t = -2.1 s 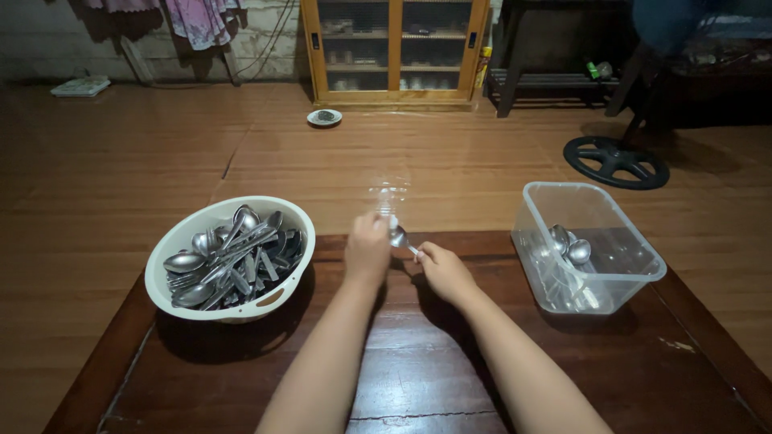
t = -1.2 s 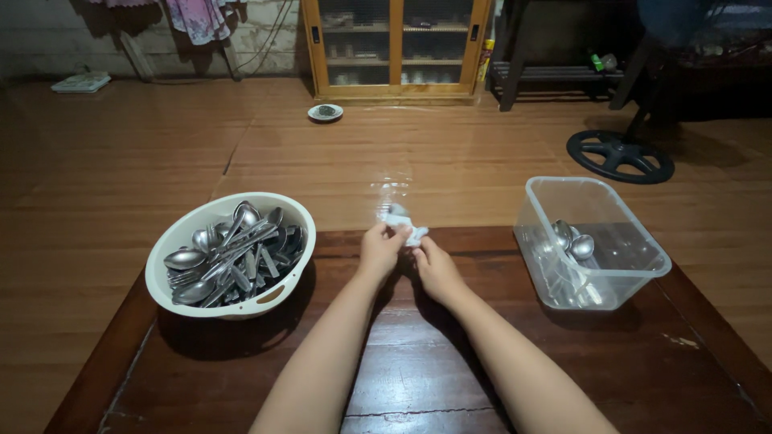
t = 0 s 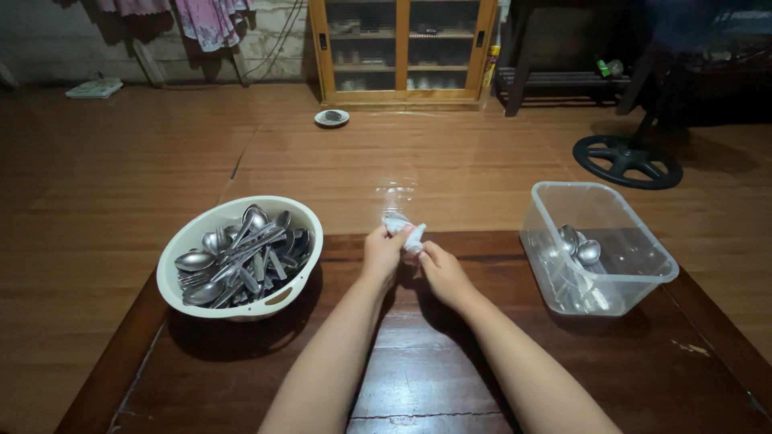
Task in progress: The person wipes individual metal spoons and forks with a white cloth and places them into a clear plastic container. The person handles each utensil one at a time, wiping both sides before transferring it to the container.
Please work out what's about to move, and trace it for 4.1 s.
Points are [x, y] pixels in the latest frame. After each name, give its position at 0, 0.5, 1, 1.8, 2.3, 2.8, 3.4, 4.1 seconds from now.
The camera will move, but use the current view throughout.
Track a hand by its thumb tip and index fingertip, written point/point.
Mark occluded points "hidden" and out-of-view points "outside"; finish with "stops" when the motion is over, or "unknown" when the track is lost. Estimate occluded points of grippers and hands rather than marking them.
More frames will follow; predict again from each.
white cloth: [407, 233] [416, 246] [414, 252] [509, 217] [529, 226] hidden hidden [336, 220]
metal spoon: [413, 245] [427, 234] [446, 221] [567, 239] [561, 248] hidden hidden hidden
metal fork: hidden hidden hidden hidden hidden hidden [262, 246] [351, 236]
left hand: [414, 228]/[408, 228] [421, 242]/[421, 250] [423, 250]/[422, 261] [517, 226]/[515, 223] [527, 238]/[529, 228] [282, 241]/[278, 238] [243, 274]/[237, 257] [340, 236]/[325, 217]
right hand: [420, 257]/[415, 258] [431, 237]/[429, 233] [440, 228]/[441, 223] [574, 257]/[571, 250] [571, 272]/[573, 272] [444, 217]/[445, 212] [285, 260]/[271, 249] [367, 240]/[360, 236]

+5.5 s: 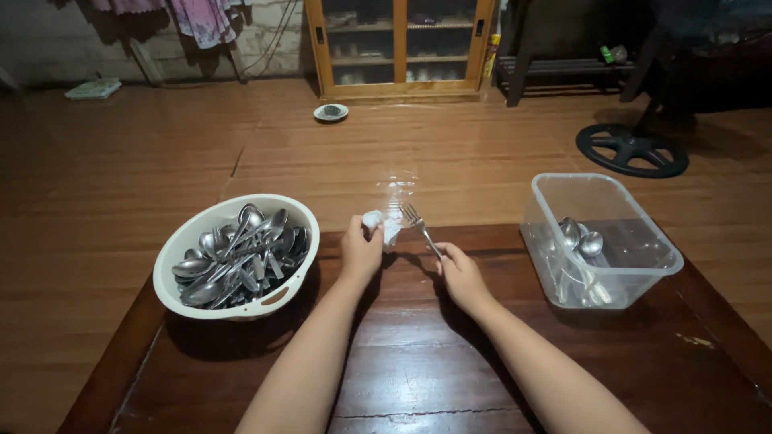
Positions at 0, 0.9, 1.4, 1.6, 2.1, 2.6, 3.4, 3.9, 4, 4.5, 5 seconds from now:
white cloth: [382, 225] [398, 222] [392, 225] [415, 240] [392, 228] [385, 235] [366, 228] [397, 235] [396, 235] [409, 242] [416, 240]
metal fork: [423, 233] [421, 241] [412, 250] [419, 250] [416, 247] [420, 242] [425, 235] [414, 244] [413, 244] [408, 237] [411, 231]
left hand: [382, 229]/[373, 226] [405, 233]/[402, 233] [390, 226]/[380, 214] [416, 244]/[411, 236] [391, 229]/[380, 216] [373, 240]/[388, 226] [362, 234]/[365, 224] [397, 234]/[395, 232] [395, 233]/[393, 231] [413, 240]/[410, 240] [417, 238]/[412, 237]
right hand: [445, 260]/[431, 250] [435, 263]/[421, 254] [428, 264]/[416, 259] [430, 262]/[419, 260] [438, 268]/[425, 257] [451, 262]/[443, 253] [445, 255]/[434, 244] [430, 262]/[422, 254] [429, 263]/[422, 255] [432, 260]/[423, 253] [433, 260]/[432, 251]

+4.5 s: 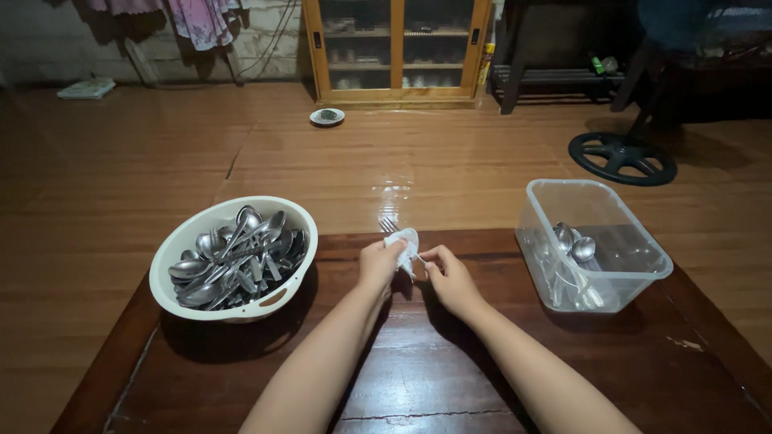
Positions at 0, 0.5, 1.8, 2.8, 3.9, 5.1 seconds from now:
white cloth: [405, 247] [412, 245] [436, 273] hidden [419, 233] [503, 203]
metal fork: [404, 242] [407, 237] [447, 229] [415, 242] [421, 251] [584, 200]
left hand: [409, 245]/[406, 245] [414, 243]/[408, 242] [436, 264]/[437, 266] [408, 237]/[408, 238] [408, 245]/[418, 227] [489, 210]/[480, 185]
right hand: [427, 266]/[419, 258] [429, 265]/[428, 256] [453, 217]/[447, 218] [432, 248]/[438, 240] [426, 260]/[420, 253] [576, 222]/[580, 207]

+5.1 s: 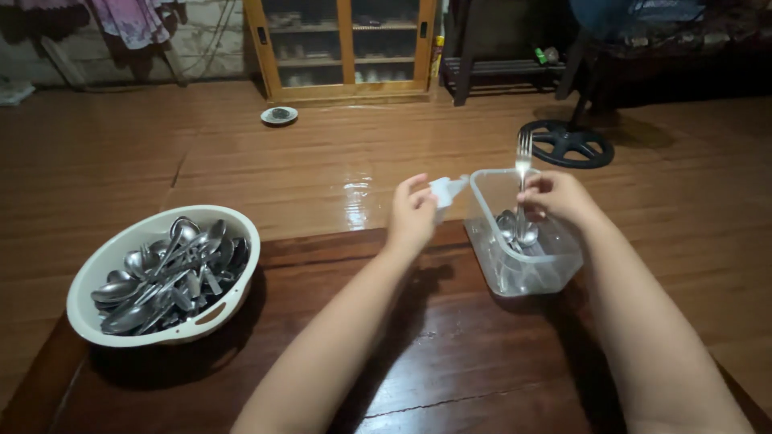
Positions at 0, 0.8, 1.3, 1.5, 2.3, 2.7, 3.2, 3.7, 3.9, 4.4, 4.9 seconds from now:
white cloth: [445, 190] [401, 217] [385, 225] [379, 228] [357, 239] [383, 222] [372, 216] [328, 211] [351, 221] [341, 225] [368, 225]
metal spoon with patterned handle: hidden hidden hidden [194, 270] [384, 223] [375, 227] [368, 224] [375, 216] [370, 222] [365, 223] [350, 221]
left hand: [432, 200]/[422, 175] [393, 205]/[391, 194] [159, 261]/[171, 255] [160, 276]/[163, 274] [362, 209]/[363, 206] [377, 232]/[377, 220] [378, 235]/[384, 221] [331, 218]/[328, 211] [348, 220]/[346, 220] [344, 222]/[335, 216] [373, 230]/[371, 224]
right hand: [516, 203]/[520, 188] [516, 182]/[515, 173] [268, 255]/[253, 244] [230, 280]/[209, 265] [407, 211]/[400, 206] [404, 226]/[394, 223] [403, 224]/[394, 210] [419, 219]/[407, 208] [409, 223]/[398, 214] [401, 225]/[389, 217] [380, 241]/[376, 234]

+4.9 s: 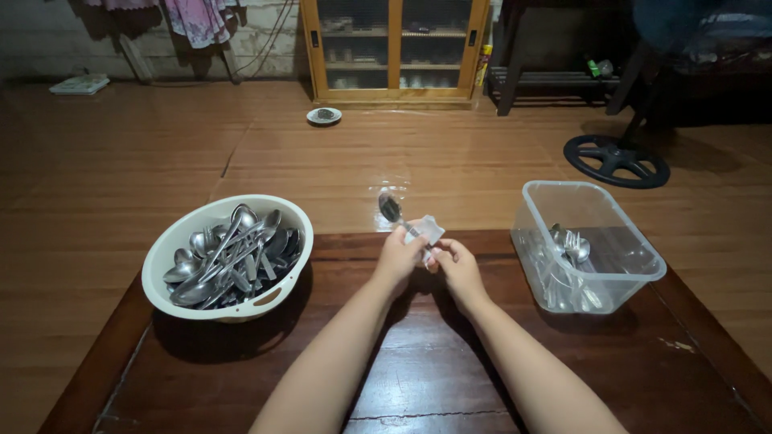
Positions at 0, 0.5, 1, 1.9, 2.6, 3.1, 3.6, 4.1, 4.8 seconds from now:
white cloth: [425, 233] [419, 235] [426, 274] hidden [386, 229] [400, 216] [418, 225] [388, 209] [390, 220]
metal spoon with patterned handle: [408, 227] [419, 232] [456, 245] [427, 251] [413, 243] [425, 242] [428, 245] [414, 239] [410, 238]
left hand: [431, 238]/[428, 232] [417, 230]/[422, 225] [432, 267]/[438, 265] [412, 241]/[423, 221] [376, 223]/[389, 220] [396, 233]/[412, 216] [414, 245]/[426, 234] [390, 233]/[395, 223] [400, 233]/[390, 210]
right hand: [435, 249]/[431, 242] [447, 233]/[432, 227] [487, 227]/[481, 219] [435, 262]/[427, 250] [431, 256]/[425, 245] [439, 257]/[433, 249] [441, 254]/[435, 247] [434, 255]/[428, 244] [426, 256]/[421, 246]

